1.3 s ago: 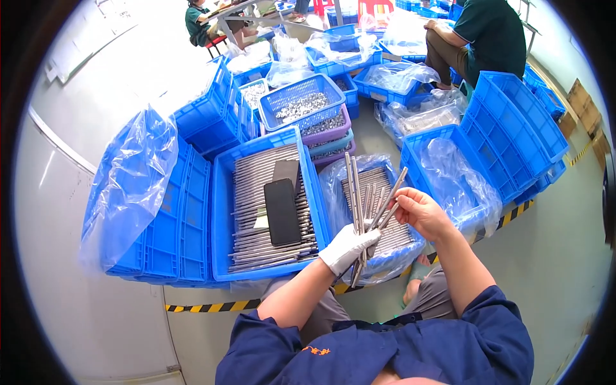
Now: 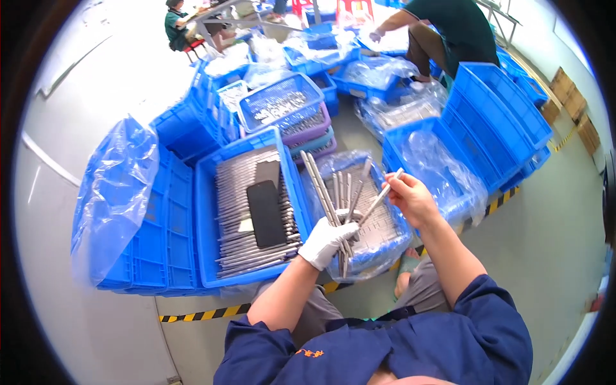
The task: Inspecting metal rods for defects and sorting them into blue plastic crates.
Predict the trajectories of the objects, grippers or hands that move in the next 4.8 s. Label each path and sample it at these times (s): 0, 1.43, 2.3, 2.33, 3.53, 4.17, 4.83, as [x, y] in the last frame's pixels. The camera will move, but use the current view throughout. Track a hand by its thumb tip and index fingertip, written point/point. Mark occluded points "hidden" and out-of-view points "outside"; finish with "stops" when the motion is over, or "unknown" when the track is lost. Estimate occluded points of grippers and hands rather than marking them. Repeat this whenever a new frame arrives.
bundle of metal rods: [337, 214] [327, 211] [348, 218] [348, 219] [330, 213] [303, 203] [358, 244]
metal rod: [376, 204] [353, 247] hidden hidden hidden hidden hidden
metal rod: hidden hidden [371, 213] [371, 213] [392, 177] hidden hidden
left hand: [357, 227]/[360, 217] [347, 221]/[347, 205] [362, 242]/[366, 233] [362, 242]/[367, 233] [354, 222]/[353, 201] [327, 209]/[321, 188] [372, 238]/[376, 243]
right hand: [390, 178]/[384, 177] [352, 253]/[351, 259] [392, 184]/[385, 181] [392, 184]/[385, 181] [386, 185]/[380, 190] [357, 291]/[352, 295] [399, 175]/[391, 178]

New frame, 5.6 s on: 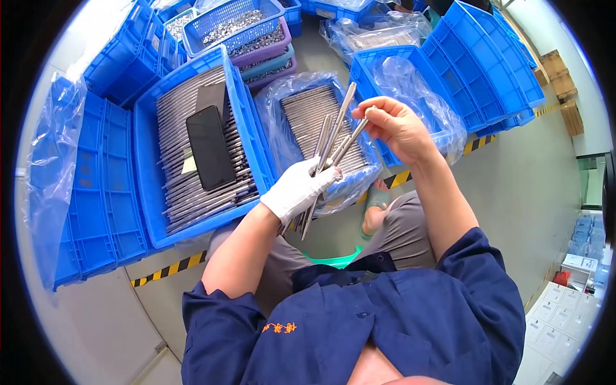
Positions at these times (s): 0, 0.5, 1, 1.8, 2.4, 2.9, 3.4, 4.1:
bundle of metal rods: [315, 168] [310, 167] [294, 156] [310, 163] [317, 181] [300, 164] [298, 162] [303, 168]
metal rod: [350, 141] [342, 129] [365, 105] hidden hidden hidden hidden hidden
metal rod: [337, 125] [320, 118] [281, 110] [321, 123] [338, 137] [366, 116] [346, 121] [354, 166]
left hand: [339, 174]/[334, 178] [330, 169]/[330, 174] [318, 161]/[317, 145] [318, 183]/[327, 172] [333, 189]/[337, 181] [326, 171]/[320, 133] [317, 157]/[302, 117] [323, 153]/[326, 146]
right hand: [370, 111]/[360, 107] [343, 135]/[332, 128] [355, 115]/[344, 120] [363, 117]/[352, 119] [331, 152]/[328, 147] [378, 98]/[365, 102] [349, 103]/[340, 111] [355, 148]/[342, 159]

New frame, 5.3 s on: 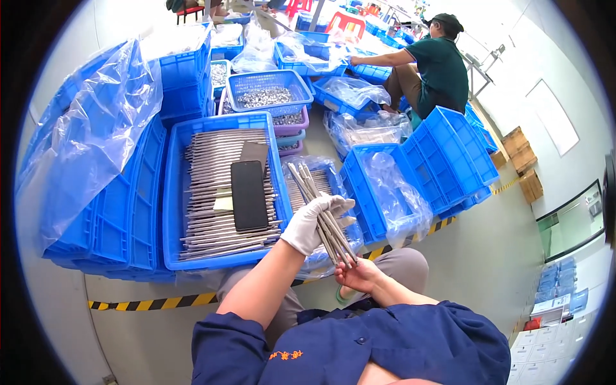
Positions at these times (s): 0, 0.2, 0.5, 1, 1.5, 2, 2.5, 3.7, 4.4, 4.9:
bundle of metal rods: [322, 214] [320, 213] [337, 220] [362, 222] [359, 211] [353, 205] [331, 206] [131, 104] [40, 155] hidden
left hand: [331, 196]/[332, 201] [338, 199]/[334, 197] [360, 227]/[352, 215] [373, 238]/[366, 230] [378, 226]/[372, 220] [375, 225]/[371, 217] [354, 231]/[349, 222] [160, 201]/[136, 153] [41, 141]/[41, 136] [46, 155]/[44, 160]
right hand: [344, 255]/[342, 258] [344, 236]/[329, 245] [342, 225]/[319, 227] [352, 224]/[342, 223] [360, 221]/[355, 219] [370, 216]/[359, 217] [415, 224]/[410, 216] [397, 232]/[394, 233] [337, 211]/[336, 213] [336, 213]/[332, 216]

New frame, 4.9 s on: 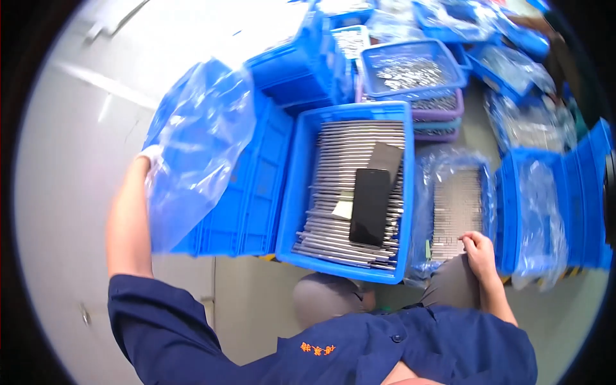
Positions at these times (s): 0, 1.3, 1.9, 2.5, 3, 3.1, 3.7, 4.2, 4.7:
left hand: [164, 157]/[163, 159] [188, 119]/[192, 127] [96, 136]/[95, 120] [319, 334]/[338, 327] [395, 322]/[410, 308] [397, 321]/[411, 306] [423, 307]/[427, 296] [461, 261]/[462, 251] [437, 178]/[428, 165]
right hand: [466, 239]/[462, 240] [474, 236]/[467, 234] [483, 233]/[477, 231] [486, 270]/[485, 273] [490, 296]/[485, 298] [493, 299]/[487, 300] [537, 300]/[537, 288] [534, 278]/[531, 265] [525, 251]/[517, 243]

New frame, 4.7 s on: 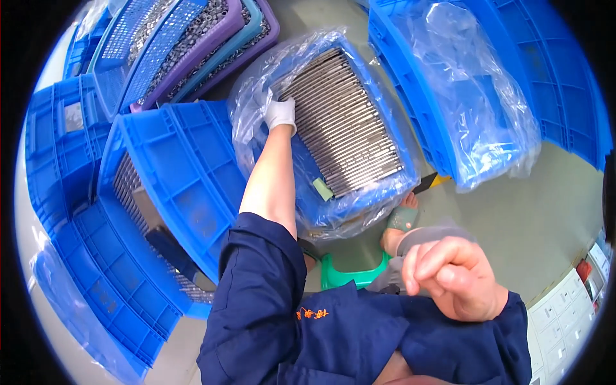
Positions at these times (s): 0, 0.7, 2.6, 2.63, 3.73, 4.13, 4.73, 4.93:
bundle of metal rods: [313, 75] [313, 80] [324, 330] [332, 330] [282, 269] [252, 278] [251, 282] [255, 276]
metal rod: hidden hidden hidden hidden hidden [334, 296] [323, 323] [321, 321]
left hand: [288, 94]/[268, 86] [304, 104]/[278, 91] outside outside [297, 319]/[307, 293] [288, 320]/[296, 312] [285, 322]/[294, 315] [287, 318]/[296, 310]
right hand: [439, 274]/[411, 273] [438, 254]/[409, 258] [403, 345]/[373, 329] [410, 339]/[381, 328] [355, 259]/[330, 236] [349, 278]/[330, 247] [394, 336]/[395, 308] [391, 336]/[397, 320]

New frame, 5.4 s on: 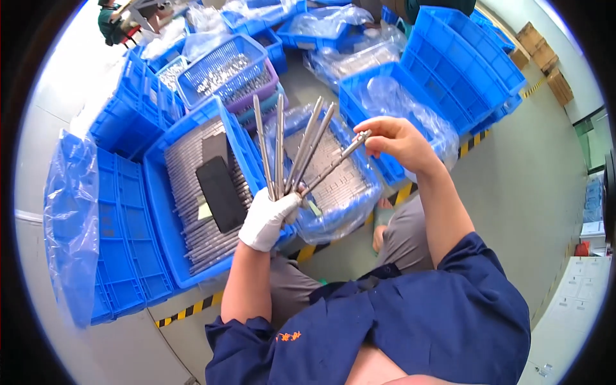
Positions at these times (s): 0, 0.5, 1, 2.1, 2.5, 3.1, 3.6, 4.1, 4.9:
bundle of metal rods: [288, 162] [280, 157] [285, 157] [286, 166] [286, 167] [274, 159] [273, 166] [291, 175] [284, 175]
metal rod: [335, 165] [337, 142] [312, 209] hidden hidden hidden hidden hidden hidden
metal rod: hidden hidden [314, 136] [338, 163] [338, 165] [341, 146] hidden hidden hidden
metal rod: hidden hidden [305, 134] [329, 153] [326, 153] [301, 133] [302, 138] [336, 160] [321, 215]
left hand: [298, 194]/[302, 191] [300, 184]/[304, 182] [300, 185]/[307, 177] [305, 201]/[306, 188] [305, 201]/[307, 188] [298, 181]/[300, 178] [297, 186]/[296, 176] [309, 196]/[309, 191] [306, 190]/[307, 177]
right hand: [365, 142]/[354, 131] [324, 162]/[318, 161] [319, 234]/[321, 236] [372, 129]/[364, 126] [374, 129]/[365, 128] [326, 163]/[323, 166] [329, 267]/[328, 262] [367, 128]/[358, 124] [314, 197]/[315, 207]

